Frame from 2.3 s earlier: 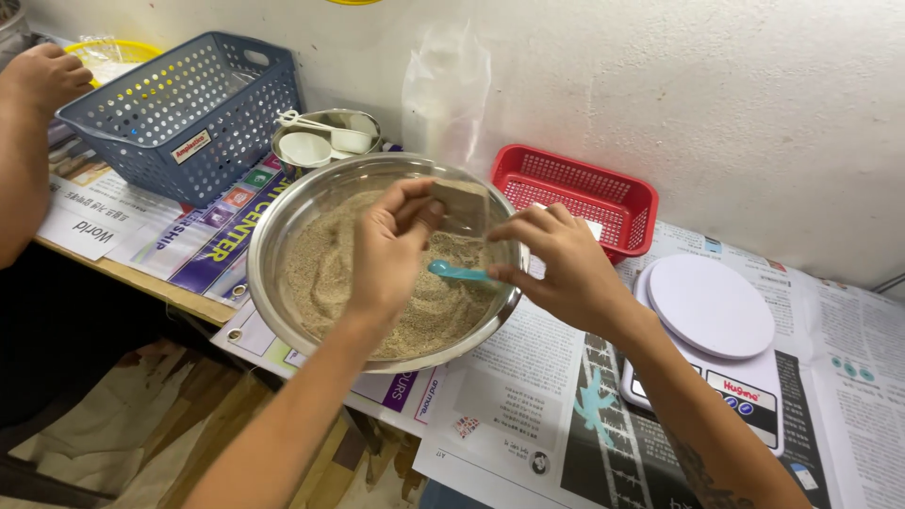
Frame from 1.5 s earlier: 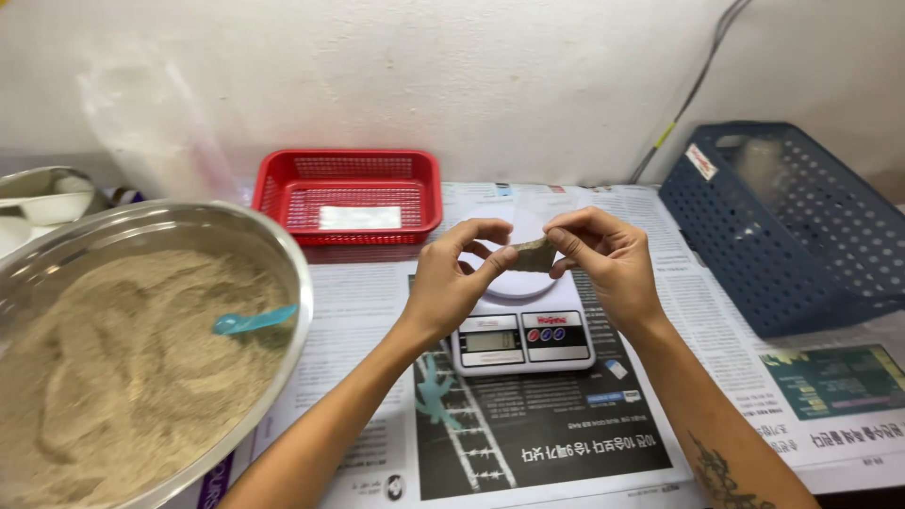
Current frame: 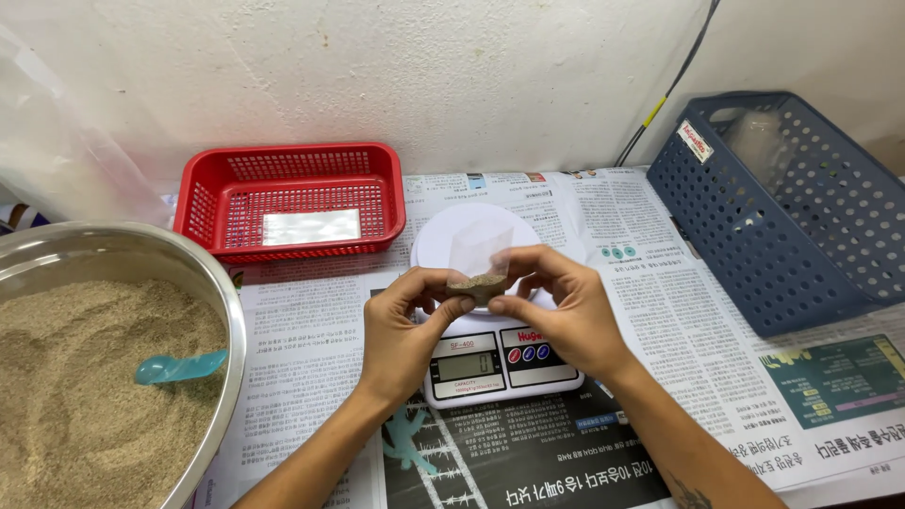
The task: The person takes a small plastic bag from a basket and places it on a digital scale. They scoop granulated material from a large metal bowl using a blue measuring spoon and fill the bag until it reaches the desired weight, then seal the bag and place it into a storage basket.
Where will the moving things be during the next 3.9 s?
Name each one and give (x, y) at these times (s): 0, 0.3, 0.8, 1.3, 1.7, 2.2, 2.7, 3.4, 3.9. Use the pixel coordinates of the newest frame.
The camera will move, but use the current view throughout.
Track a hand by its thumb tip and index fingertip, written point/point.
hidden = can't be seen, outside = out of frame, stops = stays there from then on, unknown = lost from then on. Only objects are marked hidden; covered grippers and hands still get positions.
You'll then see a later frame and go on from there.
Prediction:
left hand: (474, 298)/(464, 284) (485, 302)/(474, 270) (486, 306)/(480, 298) (473, 296)/(472, 290) (471, 293)/(468, 290) (473, 272)/(468, 253) (467, 264)/(462, 250) (430, 237)/(441, 221) (393, 221)/(413, 215)
right hand: (489, 306)/(493, 262) (483, 309)/(490, 275) (486, 301)/(494, 282) (489, 290)/(488, 285) (481, 304)/(483, 295) (501, 274)/(502, 262) (498, 261)/(504, 254) (542, 238)/(539, 236) (545, 232)/(541, 227)

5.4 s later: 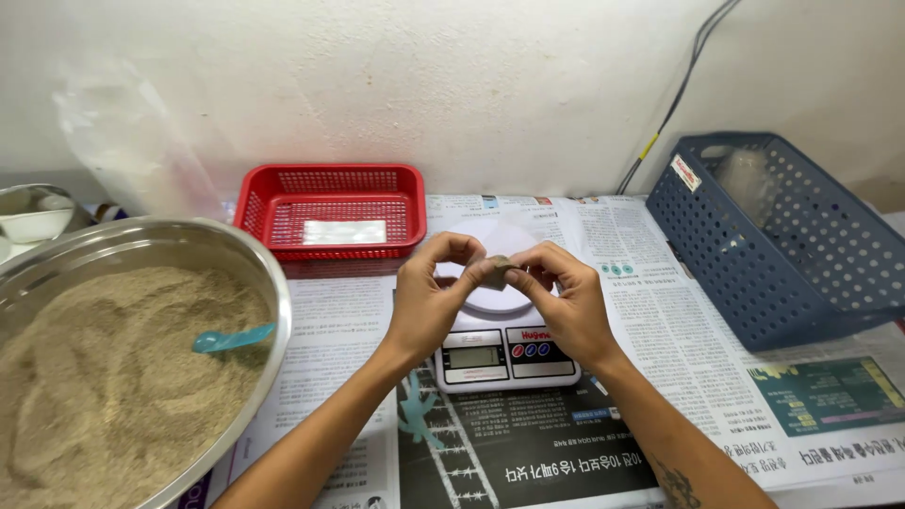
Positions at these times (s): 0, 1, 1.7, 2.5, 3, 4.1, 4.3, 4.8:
small clear plastic bag of granules: (493, 264) outside (65, 317) (88, 319) (84, 323) (65, 318) (46, 310) (31, 307)
blue measuring spoon: (233, 338) (204, 339) (233, 311) (180, 252) (113, 309) (208, 265) (222, 252) (155, 310)
left hand: (496, 261)/(486, 253) (38, 322)/(6, 312) (80, 355)/(73, 330) (93, 360)/(81, 319) (86, 356)/(85, 320) (31, 343)/(45, 314) (1, 339)/(12, 310) outside
right hand: (502, 270)/(502, 271) (245, 321)/(246, 325) (312, 289)/(280, 297) (241, 234)/(227, 237) (157, 282)/(150, 276) (261, 247)/(253, 249) (270, 237)/(262, 238) (224, 290)/(205, 292)

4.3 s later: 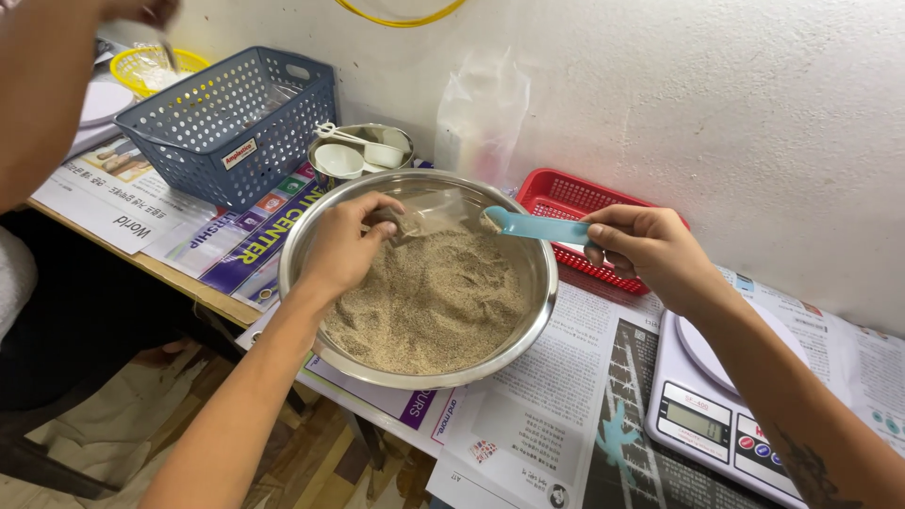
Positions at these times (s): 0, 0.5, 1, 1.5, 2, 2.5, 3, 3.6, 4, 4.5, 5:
small clear plastic bag of granules: (421, 216) (415, 211) (427, 203) (428, 217) (442, 244) (437, 245) (421, 228) (395, 198) (475, 230) (615, 255) (781, 338)
blue measuring spoon: (537, 226) (507, 249) (491, 282) (522, 198) (467, 244) (495, 241) (518, 230) (480, 300) (486, 309) stops
left hand: (390, 223)/(402, 208) (386, 223)/(396, 206) (397, 225)/(404, 209) (399, 230)/(408, 210) (414, 239)/(425, 225) (411, 241)/(419, 225) (392, 223)/(402, 213) (392, 218)/(383, 199) (478, 251)/(463, 227) (604, 281)/(604, 264) (794, 378)/(794, 338)
right hand: (589, 231)/(575, 228) (569, 257)/(551, 252) (538, 273)/(528, 271) (585, 202)/(574, 199) (518, 238)/(508, 232) (545, 240)/(531, 239) (576, 233)/(561, 232) (513, 305)/(510, 307) (481, 249)/(487, 218) (627, 283)/(635, 259) (790, 362)/(814, 339)

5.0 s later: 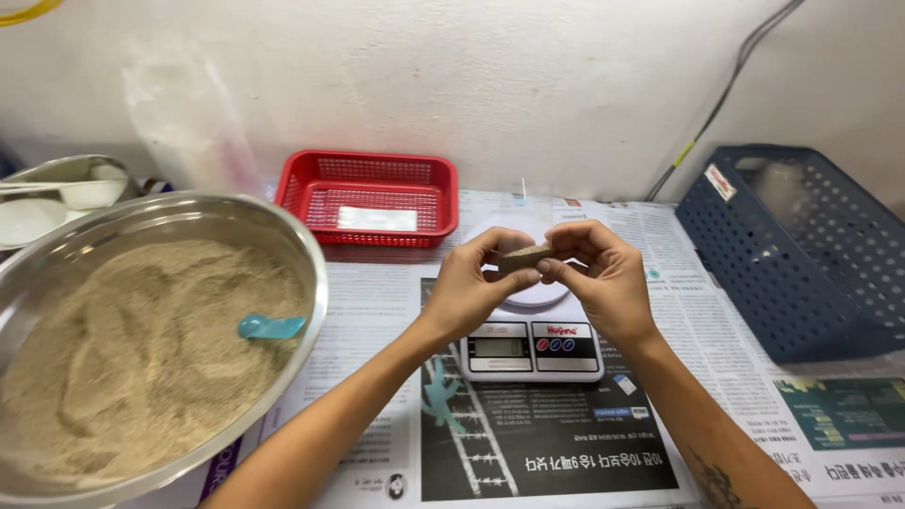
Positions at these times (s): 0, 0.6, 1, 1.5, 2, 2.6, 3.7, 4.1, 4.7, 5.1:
small clear plastic bag of granules: (525, 246) (541, 252) (526, 261) (527, 264) (526, 261) (526, 272) (520, 266) stops
left hand: (541, 276)/(533, 241) (523, 272)/(516, 248) (509, 265)/(514, 263) (518, 281)/(517, 271) (527, 277)/(522, 271) (515, 263)/(518, 266) (482, 241)/(483, 231) (479, 237)/(480, 230) (493, 262)/(500, 248) (504, 263)/(514, 245)
right hand: (537, 264)/(548, 236) (555, 254)/(560, 247) (538, 268)/(542, 256) (531, 283)/(534, 270) (533, 272)/(533, 269) (545, 264)/(541, 269) (586, 235)/(563, 250) (595, 233)/(573, 243) (558, 258)/(559, 254) (529, 285)/(548, 268)

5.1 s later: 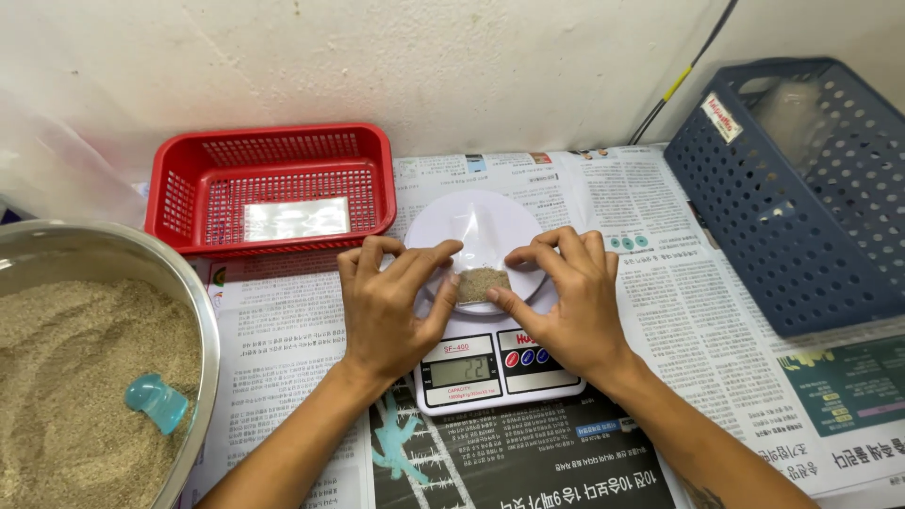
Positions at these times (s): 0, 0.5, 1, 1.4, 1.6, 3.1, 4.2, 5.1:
small clear plastic bag of granules: (478, 263) (481, 250) (479, 245) (479, 245) (479, 245) (492, 256) (496, 273) (493, 282)
left hand: (452, 273)/(462, 247) (441, 258)/(446, 233) (428, 253)/(436, 235) (438, 255)/(442, 240) (442, 261)/(445, 242) (494, 288)/(471, 243) (503, 311)/(497, 291) (486, 289)/(487, 282)
right hand: (488, 293)/(510, 267) (496, 260)/(513, 241) (521, 243)/(525, 236) (518, 246)/(523, 241) (512, 251)/(517, 244) (502, 277)/(504, 264) (500, 298)/(497, 291) (485, 320)/(489, 305)

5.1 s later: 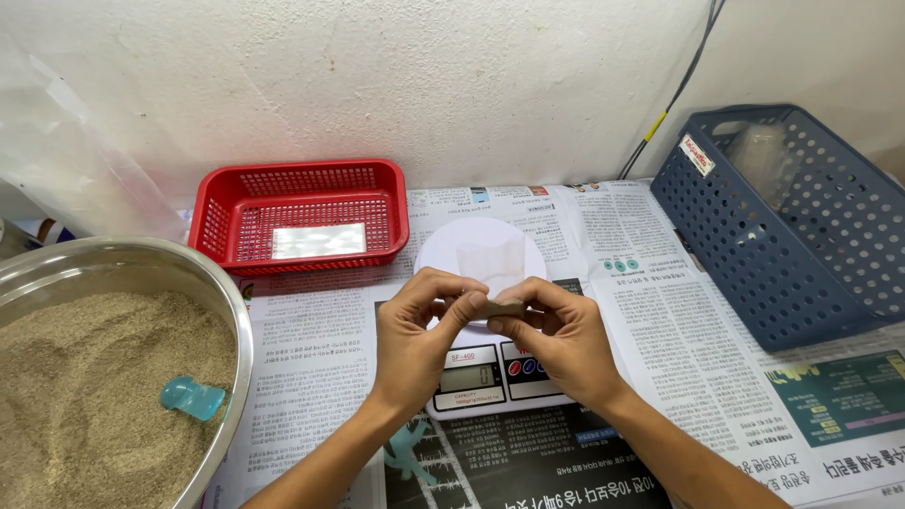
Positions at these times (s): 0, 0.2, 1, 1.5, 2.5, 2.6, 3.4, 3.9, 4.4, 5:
small clear plastic bag of granules: (493, 287) (503, 288) (509, 279) (493, 278) (604, 308) (648, 269) (794, 208) (754, 211) (757, 200) (755, 196)
left hand: (488, 291)/(489, 285) (496, 300)/(495, 297) (492, 298)/(490, 295) (493, 299)/(493, 295) (595, 332)/(589, 312) (652, 310)/(640, 308) (763, 187)/(757, 192) (740, 197)/(730, 195) (758, 167)/(754, 163) (767, 159)/(762, 148)
right hand: (487, 324)/(490, 310) (479, 326)/(481, 308) (494, 312)/(497, 282) (492, 311)/(499, 295) (605, 329)/(605, 315) (663, 303)/(667, 297) (816, 237)/(810, 240) (779, 234)/(768, 229) (791, 237)/(750, 223) (772, 239)/(744, 222)

